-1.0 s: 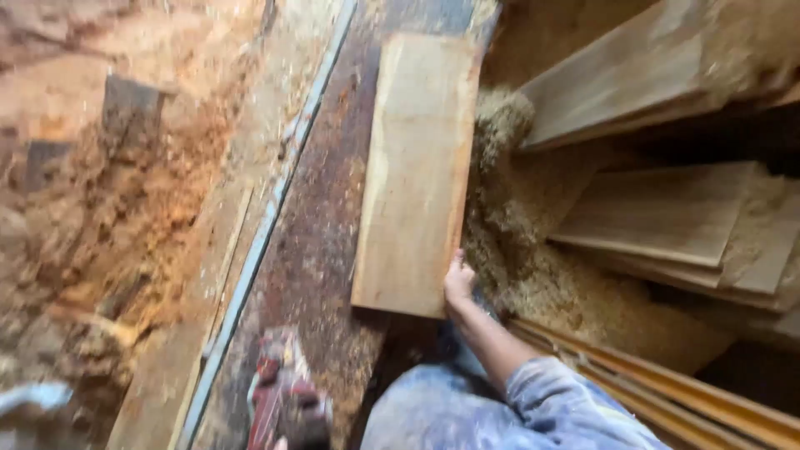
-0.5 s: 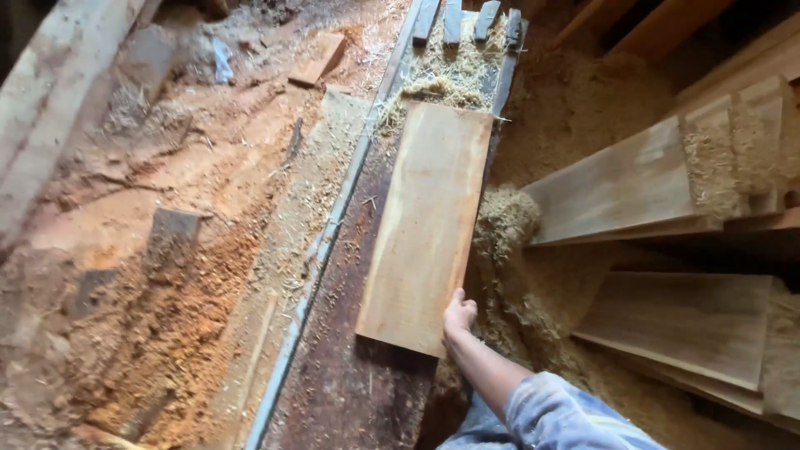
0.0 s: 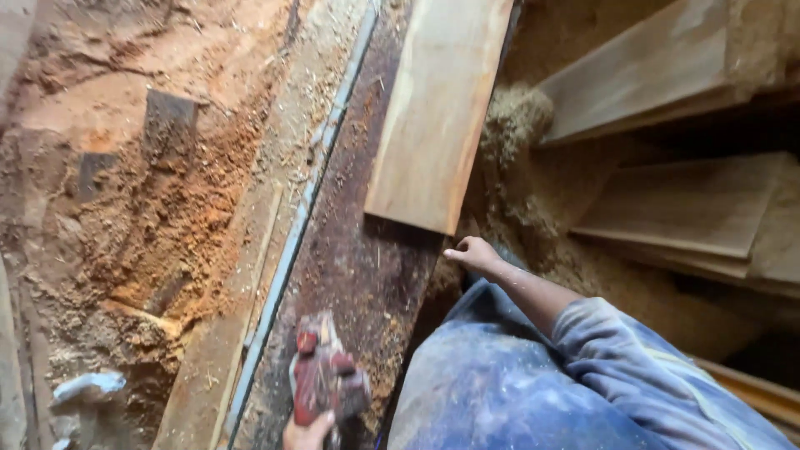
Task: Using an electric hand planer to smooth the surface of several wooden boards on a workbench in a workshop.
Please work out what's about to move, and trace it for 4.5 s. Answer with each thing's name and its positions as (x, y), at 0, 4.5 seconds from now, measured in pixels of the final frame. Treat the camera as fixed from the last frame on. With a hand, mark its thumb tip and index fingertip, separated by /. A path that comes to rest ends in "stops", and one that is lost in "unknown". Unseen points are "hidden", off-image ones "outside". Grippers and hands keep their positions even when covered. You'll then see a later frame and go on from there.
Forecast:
right hand: (445, 253)/(458, 256) (701, 235)/(768, 217)

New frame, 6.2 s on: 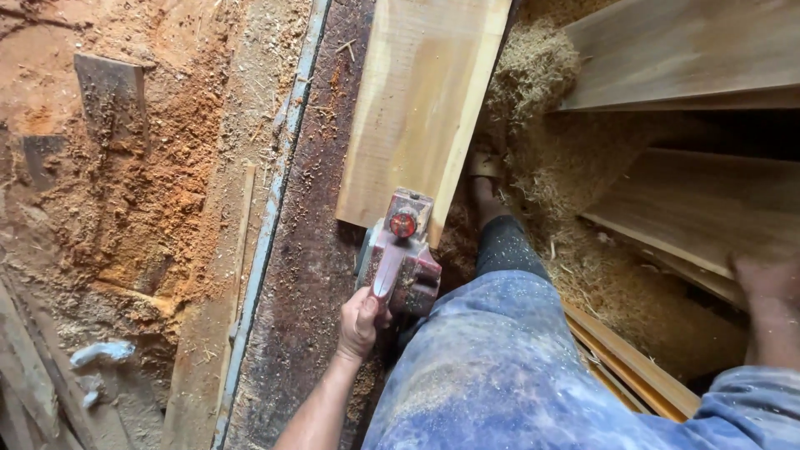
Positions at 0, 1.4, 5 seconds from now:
red electric hand planer: (400, 256) (489, 7) outside
left hand: (372, 298)/(383, 310) outside/(473, 51) outside/(462, 37)
right hand: (727, 254)/(793, 256) (749, 254)/(792, 261) (748, 249)/outside

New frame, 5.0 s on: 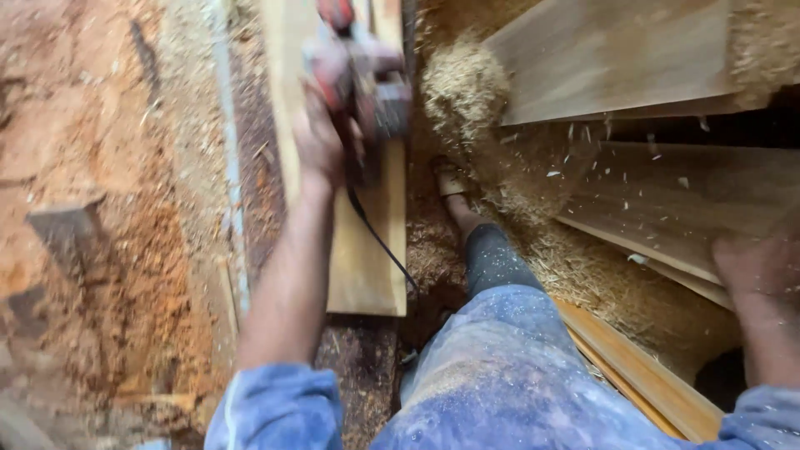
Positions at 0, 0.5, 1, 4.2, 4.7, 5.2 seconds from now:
light wooden board: (348, 131) (348, 131) (348, 131) (348, 131) (348, 131) (332, 177)
red electric hand planer: (355, 85) (348, 329) (332, 194) (383, 106) (304, 73) (276, 422)
left hand: (305, 87)/(355, 128) (326, 379)/(347, 381) (304, 225)/(323, 248) (369, 142)/(345, 109) (262, 64)/(303, 81) outside/(279, 442)

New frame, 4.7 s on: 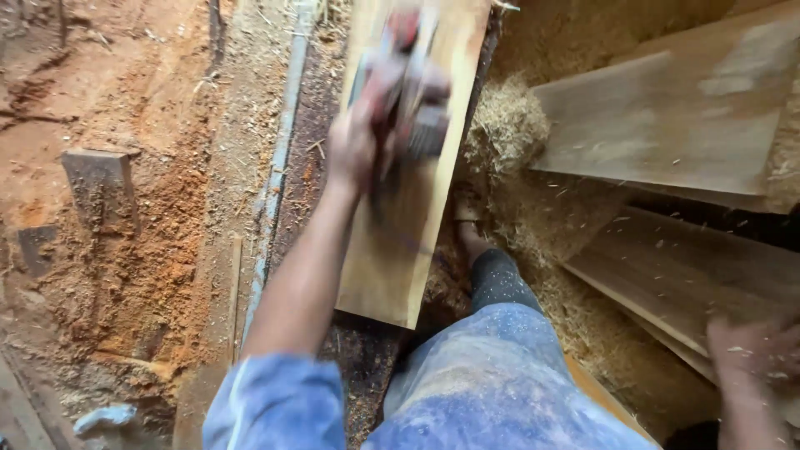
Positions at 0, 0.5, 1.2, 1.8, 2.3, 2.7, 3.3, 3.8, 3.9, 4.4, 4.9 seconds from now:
light wooden board: (402, 162) (374, 198) (358, 253) (344, 254) (316, 203) (336, 194) (374, 240) (370, 225) (372, 214) (423, 181) (393, 162)
red electric hand planer: (402, 94) (274, 408) (276, 423) (277, 427) (277, 427) (279, 422) (282, 423) (285, 411) (286, 412) (288, 401) (324, 369)
left hand: (378, 81)/(392, 98) (246, 438)/(272, 429) (253, 444)/(282, 444) (252, 448)/(284, 446) (252, 449)/(282, 443) (254, 445)/(284, 439) (256, 446)/(287, 439) (257, 439)/(282, 424) (257, 439)/(291, 439) (294, 439)/(290, 427) (325, 423)/(316, 394)
right hand: (720, 319)/(799, 316) (389, 312)/(405, 314) (367, 400)/(387, 385) (339, 434)/(359, 393) outside/(227, 405) outside/(263, 370) outside/(374, 444) outside/(368, 444) outside/(370, 425) (443, 314)/(437, 316) (429, 268)/(442, 278)

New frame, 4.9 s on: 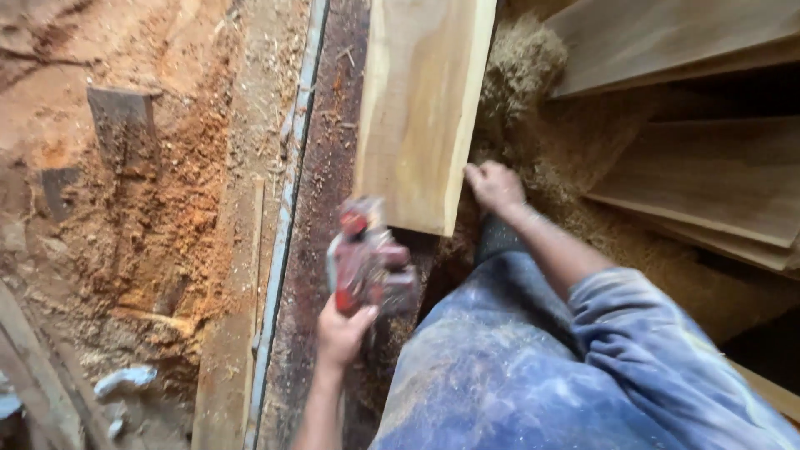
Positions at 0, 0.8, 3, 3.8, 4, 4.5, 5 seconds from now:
light wooden board: (422, 94) (422, 94) (422, 94) (422, 94) (422, 94) (422, 94) (422, 58)
red electric hand planer: (369, 260) (443, 216) (434, 249) outside outside (344, 217) (315, 332)
left hand: (373, 309)/(361, 288) (442, 268)/(430, 257) (435, 302)/(424, 292) outside outside (341, 258)/(336, 242) (329, 367)/(328, 364)
right hand: (466, 165)/(477, 182) (429, 184)/(446, 170) unknown

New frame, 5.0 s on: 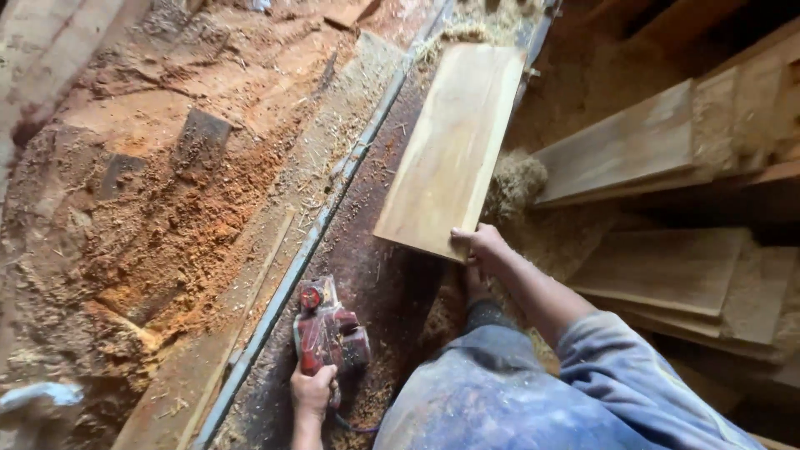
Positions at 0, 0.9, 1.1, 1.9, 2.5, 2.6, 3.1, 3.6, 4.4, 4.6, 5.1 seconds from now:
light wooden board: (454, 148) (504, 186) (507, 183) (449, 165) (441, 186) (440, 186) (483, 172) (504, 162) (481, 156) (472, 159) (460, 208)
right hand: (453, 232)/(457, 232) (551, 197)/(558, 196) (446, 160)/(466, 156) (380, 223)/(376, 206) (459, 252)/(467, 259) (464, 256)/(461, 271) (566, 241)/(534, 229) (569, 235)/(549, 202) (617, 214)/(535, 185) (619, 212)/(531, 182) (507, 275)/(500, 295)

